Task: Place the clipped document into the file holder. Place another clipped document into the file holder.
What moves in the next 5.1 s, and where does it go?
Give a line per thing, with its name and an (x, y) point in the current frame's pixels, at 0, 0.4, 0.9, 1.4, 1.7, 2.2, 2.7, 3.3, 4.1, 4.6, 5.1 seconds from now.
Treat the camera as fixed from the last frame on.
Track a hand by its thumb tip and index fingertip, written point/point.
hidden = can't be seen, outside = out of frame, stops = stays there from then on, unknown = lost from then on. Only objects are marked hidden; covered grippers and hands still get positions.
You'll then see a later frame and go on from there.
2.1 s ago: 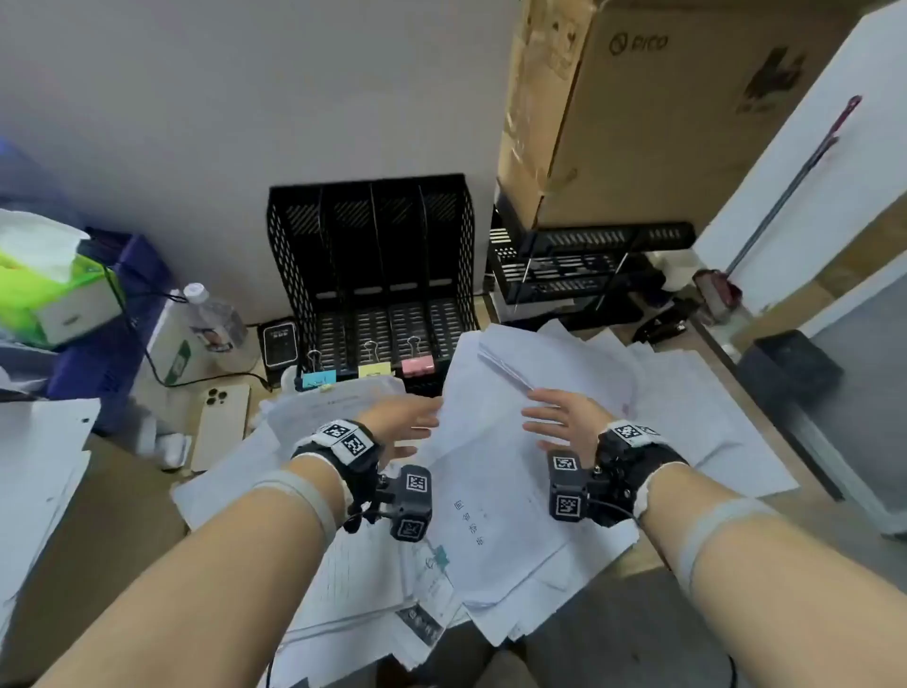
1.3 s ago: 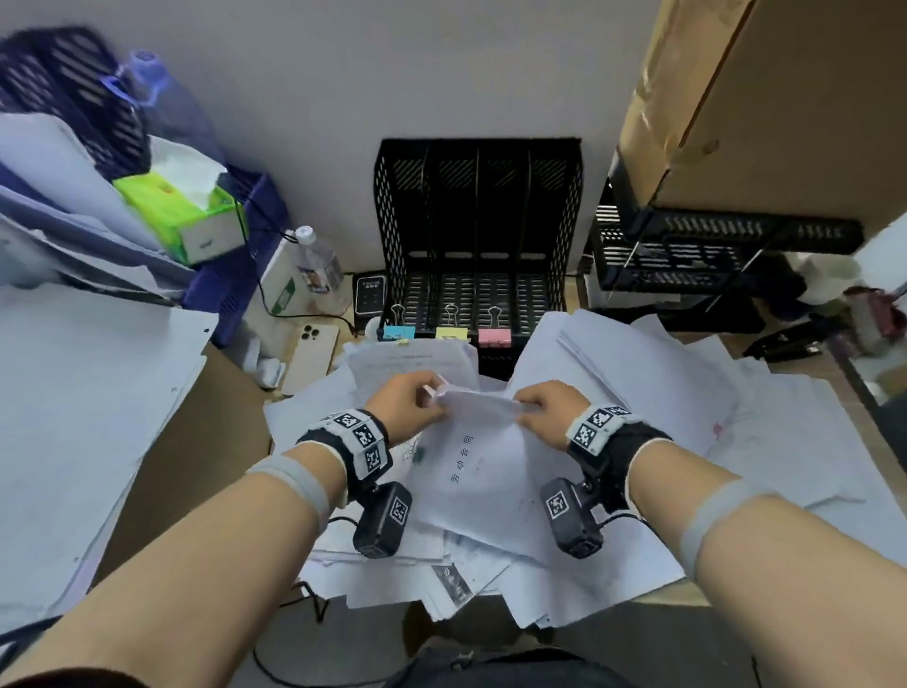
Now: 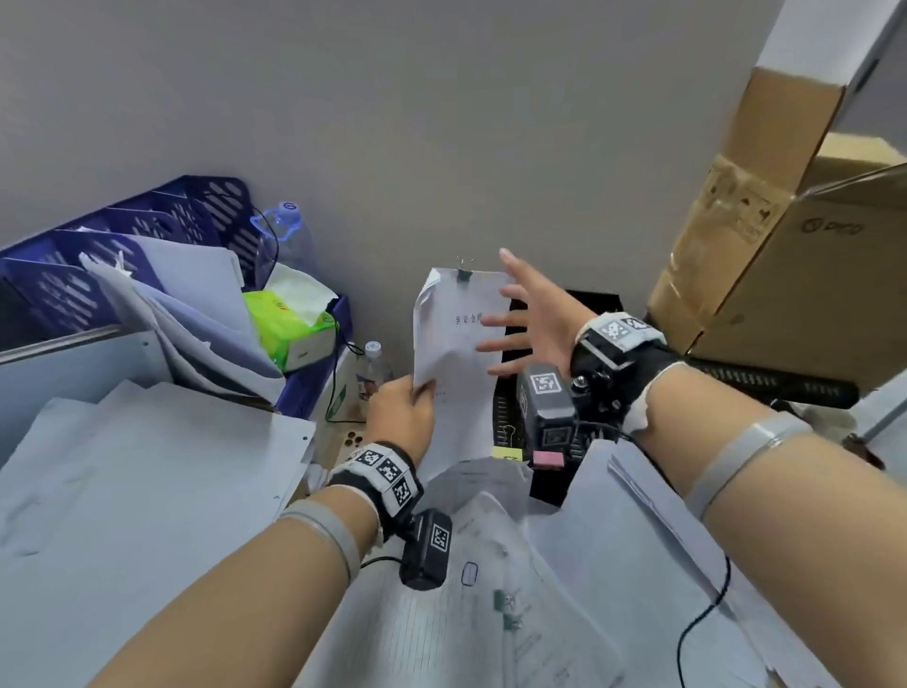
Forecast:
teal-clipped document with title page: (456, 369) (484, 301) (477, 334) (476, 374) (480, 370) (480, 370) (480, 370) (480, 370) (480, 370) (480, 370) (474, 351)
teal-clipped document with dense print: hidden hidden hidden (530, 501) (530, 501) (513, 526) (519, 476) (508, 440) (474, 356) (540, 333) (589, 367)
teal-clipped document with purple circles: (418, 617) (418, 617) (418, 617) (418, 617) (418, 617) (456, 622) (491, 618) stops
left hand: (432, 382)/(435, 399) (446, 356)/(458, 328) (463, 397)/(455, 370) (402, 458)/(409, 452) (441, 579)/(442, 550) (441, 588)/(437, 529) (424, 534)/(424, 526) (457, 434)/(460, 441) (428, 379)/(442, 350) (538, 393)/(509, 336) (486, 425)/(464, 376)
right hand: (496, 254)/(493, 282) (500, 273)/(496, 260) (508, 310)/(479, 298) (500, 403)/(512, 410) (517, 591)/(524, 601) (515, 614)/(508, 600) (567, 515)/(556, 511) (568, 372)/(574, 334) (422, 350)/(423, 366) (536, 336)/(539, 328) (627, 362)/(629, 368)

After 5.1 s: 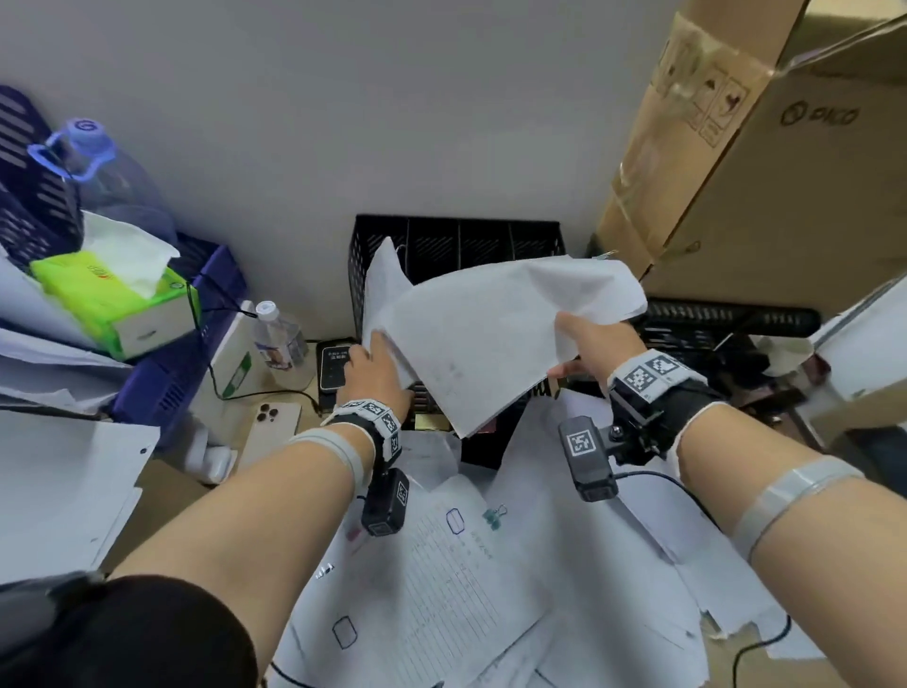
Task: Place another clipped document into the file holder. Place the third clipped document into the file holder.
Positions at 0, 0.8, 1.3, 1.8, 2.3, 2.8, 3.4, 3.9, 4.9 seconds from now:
teal-clipped document with title page: (385, 305) (390, 307) (396, 310) (363, 297) (351, 278) (371, 304) (371, 324) stops
teal-clipped document with dense print: (496, 333) (518, 335) (551, 336) (408, 303) (374, 269) (383, 312) (388, 335) stops
teal-clipped document with purple circles: (425, 596) (425, 596) (425, 596) (425, 596) (425, 596) (425, 596) (425, 596) (411, 633) (369, 582)
left hand: (405, 392)/(377, 336) (411, 389)/(360, 342) (379, 364)/(367, 354) (337, 353)/(348, 316) (359, 329)/(362, 311) (351, 375)/(355, 344) (411, 563)/(401, 514) (397, 578)/(393, 522) (344, 510)/(352, 495)
right hand: (554, 315)/(560, 319) (583, 315)/(586, 322) (587, 329)/(586, 326) (438, 301)/(438, 294) (390, 296)/(385, 290) (388, 372)/(394, 383) (505, 581)/(516, 566) (488, 590)/(496, 580) (381, 544)/(406, 519)

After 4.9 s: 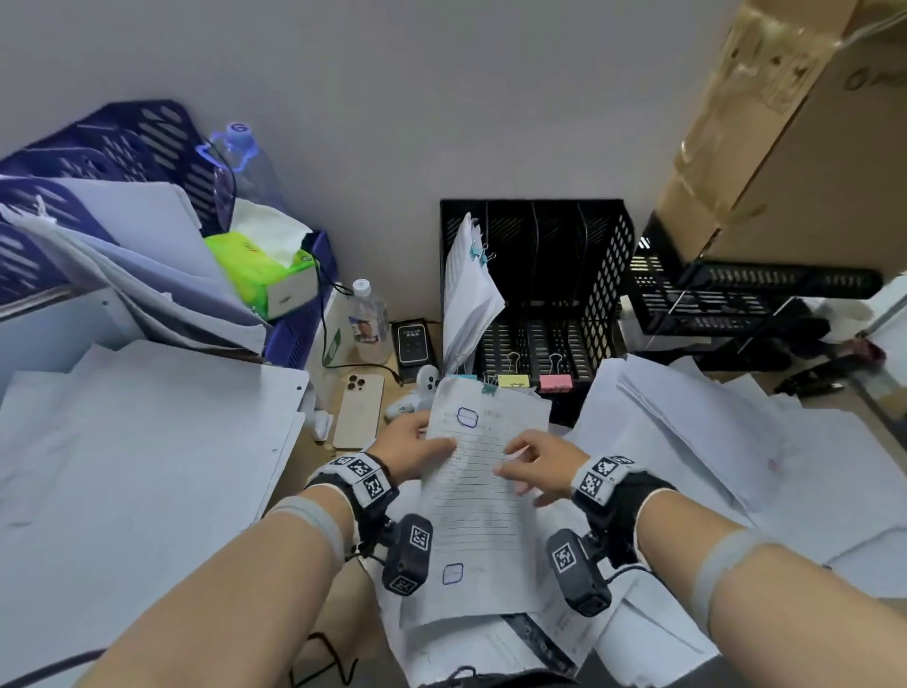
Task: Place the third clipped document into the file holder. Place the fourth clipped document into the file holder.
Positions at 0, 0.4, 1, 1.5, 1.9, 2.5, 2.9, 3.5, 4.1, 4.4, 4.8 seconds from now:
teal-clipped document with title page: (456, 295) (456, 295) (460, 267) (444, 250) (454, 262) (461, 287) stops
teal-clipped document with dense print: (476, 301) (476, 301) (476, 274) (452, 241) (463, 257) (470, 292) stops
teal-clipped document with purple circles: (478, 504) (517, 439) (560, 278) (488, 251) (479, 256) (484, 308) stops
pink-clipped document with black stripe: (539, 624) (539, 624) (539, 624) (539, 624) (539, 624) (539, 624) (500, 549) (547, 501) (618, 491) (668, 382) (687, 297)
left hand: (455, 442)/(459, 431) (518, 394)/(510, 397) (486, 323)/(451, 302) (444, 296)/(447, 298) (454, 312)/(455, 315) (414, 381)/(406, 380) (424, 519)/(417, 512) (484, 477)/(465, 473) (528, 451)/(540, 453) (555, 351)/(570, 355) (658, 309)/(638, 283)
right hand: (490, 468)/(505, 453) (526, 431)/(508, 404) (587, 288)/(569, 284) (510, 270)/(498, 243) (483, 291)/(487, 302) (521, 389)/(522, 409) (550, 515)/(551, 495) (608, 489)/(603, 502) (639, 483)/(652, 463) (601, 420)/(611, 378) (624, 349)/(611, 316)

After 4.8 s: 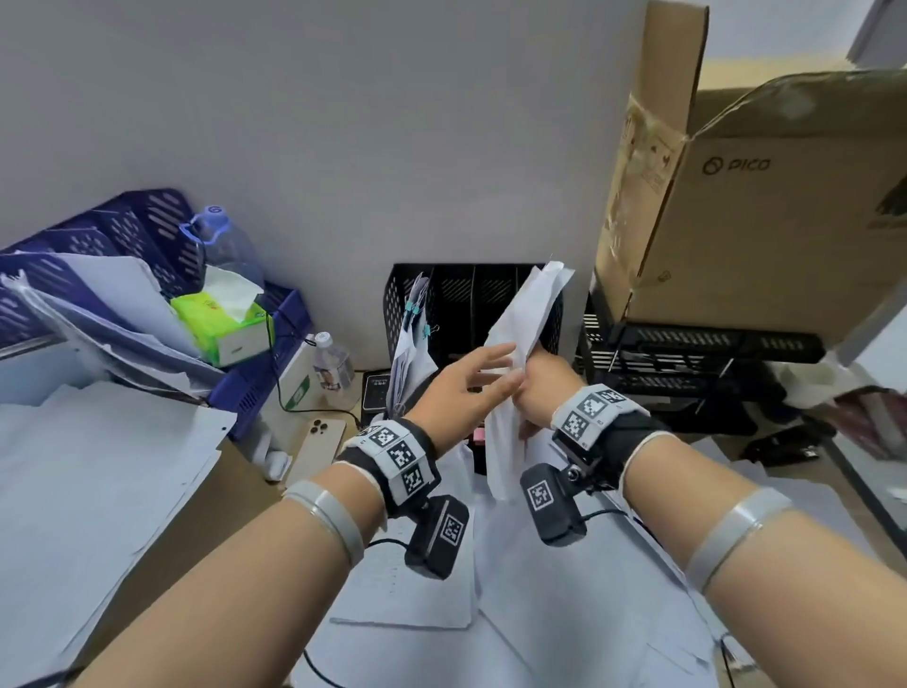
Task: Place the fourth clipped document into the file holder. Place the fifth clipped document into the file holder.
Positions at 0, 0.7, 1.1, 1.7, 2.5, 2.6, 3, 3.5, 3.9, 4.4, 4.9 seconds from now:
pink-clipped document with black stripe: (517, 362) (499, 291) (487, 326) (506, 341) (506, 341) (506, 341) (506, 341) (506, 341) (506, 341) (506, 341) (499, 322)
pink-clipped text document: hidden hidden hidden (635, 471) (655, 457) (660, 437) (604, 400) (488, 543) (479, 574) (488, 445) (560, 401)
left hand: (517, 371)/(514, 346) (501, 395)/(480, 347) (488, 379)/(487, 340) (602, 471)/(587, 483) (615, 416)/(619, 440) (630, 390)/(604, 400) (578, 357)/(562, 378) (452, 480)/(451, 479) (433, 509)/(432, 510) (465, 439)/(471, 439) (531, 360)/(519, 316)
right hand: (512, 407)/(509, 375) (490, 333)/(501, 325) (497, 330)/(486, 336) (631, 522)/(652, 495) (764, 491)/(737, 476) (771, 447)/(743, 434) (679, 314)/(704, 262) (543, 497)/(538, 498) (527, 531)/(532, 539) (448, 502)/(501, 460) (572, 389)/(567, 363)

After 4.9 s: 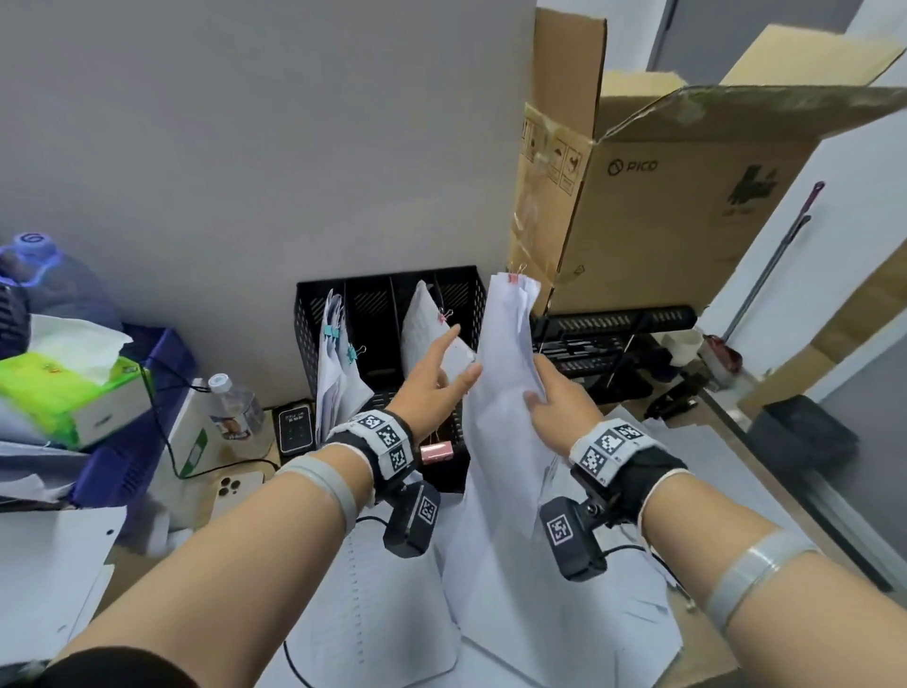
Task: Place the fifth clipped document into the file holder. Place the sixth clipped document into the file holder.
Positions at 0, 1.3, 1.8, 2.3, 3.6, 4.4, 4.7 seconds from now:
pink-clipped document with black stripe: (428, 333) (398, 312) (413, 324) (432, 362) stops
pink-clipped text document: (506, 404) (431, 314) (443, 361) (453, 373) stops
yellow-clipped document with pictures: hidden hidden hidden (552, 563) (565, 571) (564, 614) (569, 612)
left hand: (483, 371)/(459, 327) (420, 370)/(411, 350) (443, 375)/(430, 346) (495, 517)/(468, 481) (520, 568)/(514, 537) (534, 553)/(512, 513) (535, 561)/(527, 557)
right hand: (528, 393)/(516, 368) (448, 343)/(451, 358) (449, 412)/(452, 420) (574, 572)/(615, 572) (609, 597)/(617, 613) (624, 624)/(634, 626) (633, 619)/(642, 612)

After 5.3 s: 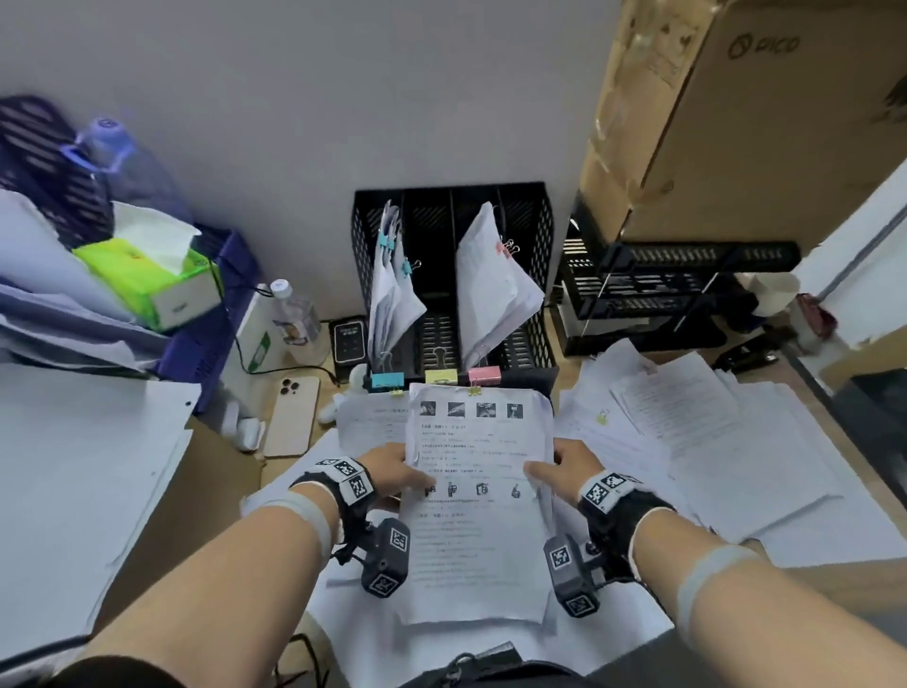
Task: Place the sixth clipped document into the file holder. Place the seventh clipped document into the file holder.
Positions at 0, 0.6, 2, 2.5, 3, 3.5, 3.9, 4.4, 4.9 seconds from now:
yellow-clipped document with pictures: (475, 499) (445, 482) (470, 223) (455, 230) (453, 284) (455, 295) stops
yellow-clipped text document: (602, 433) (602, 433) (602, 433) (602, 433) (602, 433) (602, 433) (593, 508) (574, 487) (478, 502)
left hand: (431, 487)/(439, 474) (396, 458)/(397, 460) (467, 334)/(425, 279) (434, 330)/(428, 292) (448, 345)/(440, 331) (534, 442)/(534, 445) (547, 479)/(529, 459) (513, 496)/(523, 485) (433, 477)/(431, 472)
right hand: (530, 465)/(529, 460) (504, 443)/(499, 446) (466, 262)/(462, 239) (448, 251)/(453, 269) (466, 335)/(466, 351) (581, 472)/(583, 473) (641, 523)/(656, 524) (623, 486)/(625, 491) (533, 471)/(518, 466)

